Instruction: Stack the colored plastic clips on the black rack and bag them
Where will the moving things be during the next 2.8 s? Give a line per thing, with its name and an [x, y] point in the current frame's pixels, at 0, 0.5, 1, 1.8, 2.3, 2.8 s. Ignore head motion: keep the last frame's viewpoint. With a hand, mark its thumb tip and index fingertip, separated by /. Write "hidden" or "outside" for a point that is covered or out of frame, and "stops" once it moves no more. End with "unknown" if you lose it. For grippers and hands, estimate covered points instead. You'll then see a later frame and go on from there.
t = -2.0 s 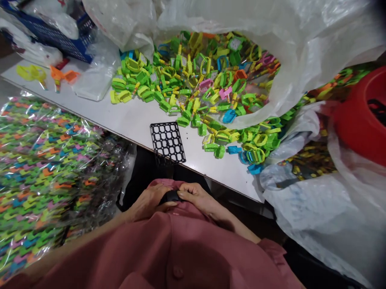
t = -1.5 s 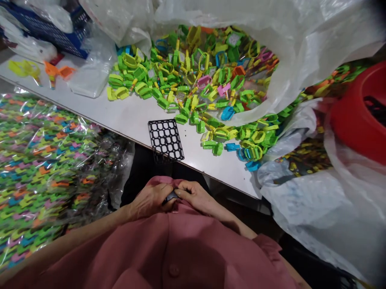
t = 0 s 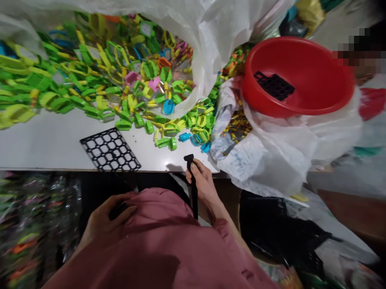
left hand: [136, 203]/[133, 196] [136, 210]/[133, 190] [140, 211]/[138, 188] [141, 209]/[143, 185] [143, 212]/[144, 184] [143, 209]/[144, 188]
right hand: [191, 164]/[185, 162] [143, 201]/[133, 201] [140, 200]/[134, 209] [140, 205]/[128, 201] [142, 208]/[130, 210] [146, 208]/[141, 196]

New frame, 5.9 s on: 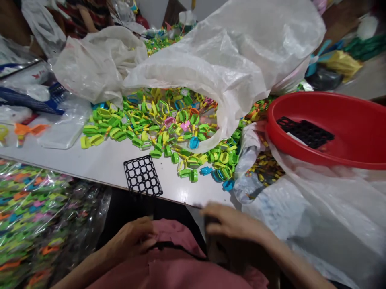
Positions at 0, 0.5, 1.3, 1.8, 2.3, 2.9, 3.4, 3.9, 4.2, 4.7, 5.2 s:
black plastic grid rack: [143, 176] [143, 176] [143, 176] [143, 176] [143, 176] [146, 183] [143, 183] [143, 178] [144, 182] stops
green plastic clip: hidden hidden hidden [131, 121] [90, 149] [109, 156] [116, 157] [118, 154] [114, 159] stops
yellow plastic clip: hidden hidden hidden [159, 137] [140, 156] [130, 156] [127, 156] [128, 153] [124, 157] stops
pink plastic clip: [186, 126] [186, 126] [186, 126] [186, 126] [186, 126] [186, 126] [186, 126] [183, 122] [180, 119] [159, 151] [159, 145]
left hand: [155, 236]/[157, 236] [141, 213]/[144, 211] [154, 142]/[157, 142] [138, 134]/[139, 135] [119, 156]/[118, 159] [127, 165]/[122, 168] [128, 167]/[127, 169] [128, 166]/[129, 168] [117, 167]/[111, 159] [137, 157]/[135, 156] [154, 145]/[153, 140]

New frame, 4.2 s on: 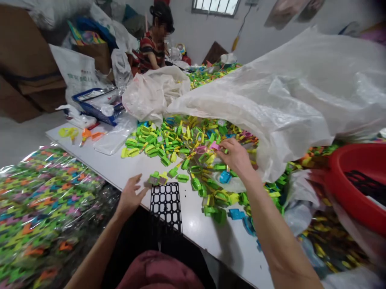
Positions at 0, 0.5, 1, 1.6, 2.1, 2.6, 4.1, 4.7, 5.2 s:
black plastic grid rack: [166, 206] [166, 206] [166, 206] [166, 206] [167, 209] [165, 208] [165, 205] [166, 208] [174, 203]
yellow plastic clip: [163, 178] [163, 178] [163, 178] [163, 178] [155, 182] [155, 181] hidden hidden hidden
pink plastic clip: [215, 148] [187, 175] [188, 169] [189, 150] [191, 153] [192, 155] [150, 181] [169, 190] hidden
green plastic clip: hidden hidden hidden hidden hidden hidden [155, 155] [186, 195] [188, 187]
left hand: [148, 184]/[143, 174] [167, 179]/[165, 176] [185, 170]/[185, 164] [188, 149]/[196, 143] [162, 184]/[162, 176] [160, 186]/[161, 177] [156, 185]/[156, 177] [175, 192]/[177, 186] unknown
right hand: [217, 150]/[215, 148] [198, 180]/[192, 178] [193, 172]/[191, 172] [190, 161]/[188, 162] [183, 170]/[184, 171] [185, 167]/[183, 169] [160, 158]/[157, 156] [174, 188]/[171, 187] unknown

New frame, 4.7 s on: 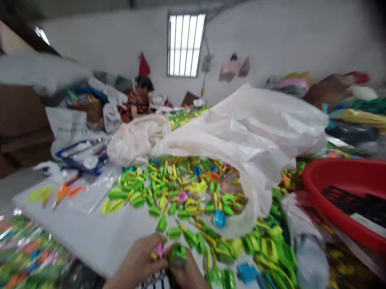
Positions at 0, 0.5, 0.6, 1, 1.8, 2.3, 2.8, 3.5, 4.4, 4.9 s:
black plastic grid rack: [157, 281] [167, 271] [168, 270] [175, 262] [180, 263] [180, 271] [181, 280] [177, 285] [164, 283] [166, 273]
pink plastic clip: [159, 250] hidden hidden hidden hidden hidden [153, 226] stops
green plastic clip: [178, 255] [176, 238] [176, 236] [175, 223] hidden hidden [159, 221] stops
orange plastic clip: [215, 177] [215, 177] [215, 177] [215, 177] [214, 172] [212, 203] [208, 254] [190, 232] [173, 231] [161, 226]

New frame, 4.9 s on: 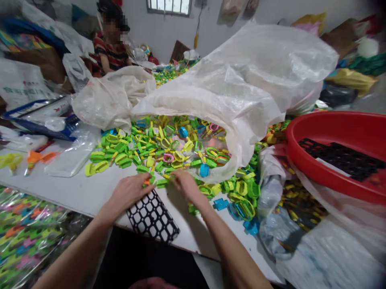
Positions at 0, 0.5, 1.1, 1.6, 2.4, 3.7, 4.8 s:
black plastic grid rack: [152, 217] [147, 220] [146, 222] [143, 224] [133, 216] [150, 218] [146, 225]
pink plastic clip: [141, 186] [141, 186] [137, 183] [138, 192] [123, 191] hidden hidden
green plastic clip: [147, 182] [147, 182] [145, 180] [145, 189] [130, 188] [130, 184] [140, 184]
orange plastic clip: [147, 183] [146, 180] [147, 179] [149, 188] [137, 182] [135, 178] [146, 178]
green plastic clip: hidden hidden hidden hidden [191, 198] [123, 202] [127, 194]
left hand: [154, 185]/[150, 182] [115, 181]/[114, 174] [140, 190]/[139, 177] [141, 192]/[142, 183] [188, 211]/[191, 191] [126, 200]/[128, 185] [128, 190]/[130, 186]
right hand: [173, 180]/[168, 178] [186, 179]/[185, 172] [152, 189]/[150, 187] [159, 190]/[155, 190] [194, 204]/[190, 198] [121, 222]/[119, 216] [144, 213]/[149, 195]

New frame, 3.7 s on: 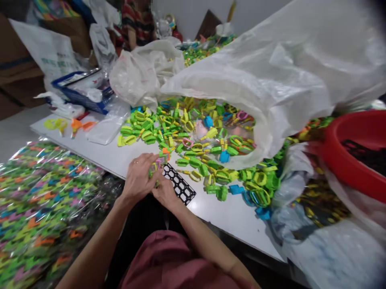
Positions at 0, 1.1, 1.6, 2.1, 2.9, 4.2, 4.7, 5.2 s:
black plastic grid rack: [178, 185] [173, 191] [182, 186] [178, 188] [175, 188] [175, 193] [175, 192] [175, 190]
green plastic clip: [162, 155] [168, 157] [171, 158] [171, 155] [170, 156] hidden hidden hidden
orange plastic clip: [166, 151] [174, 153] stops
green plastic clip: [153, 169] [158, 163] hidden hidden hidden hidden hidden hidden
yellow plastic clip: hidden [179, 172] [164, 177] [160, 169] [159, 167] [165, 168] stops
pink plastic clip: [186, 142] [186, 142] [186, 142] [190, 141] [191, 188] [169, 165] stops
left hand: [160, 167]/[160, 155] [160, 160]/[159, 157] [161, 165]/[161, 158] [162, 167]/[161, 158] [168, 173]/[162, 163] [173, 168]/[172, 156] unknown
right hand: [149, 185]/[147, 181] [173, 180]/[176, 167] [163, 182]/[159, 177] [191, 143]/[190, 141] [196, 175]/[192, 173] unknown

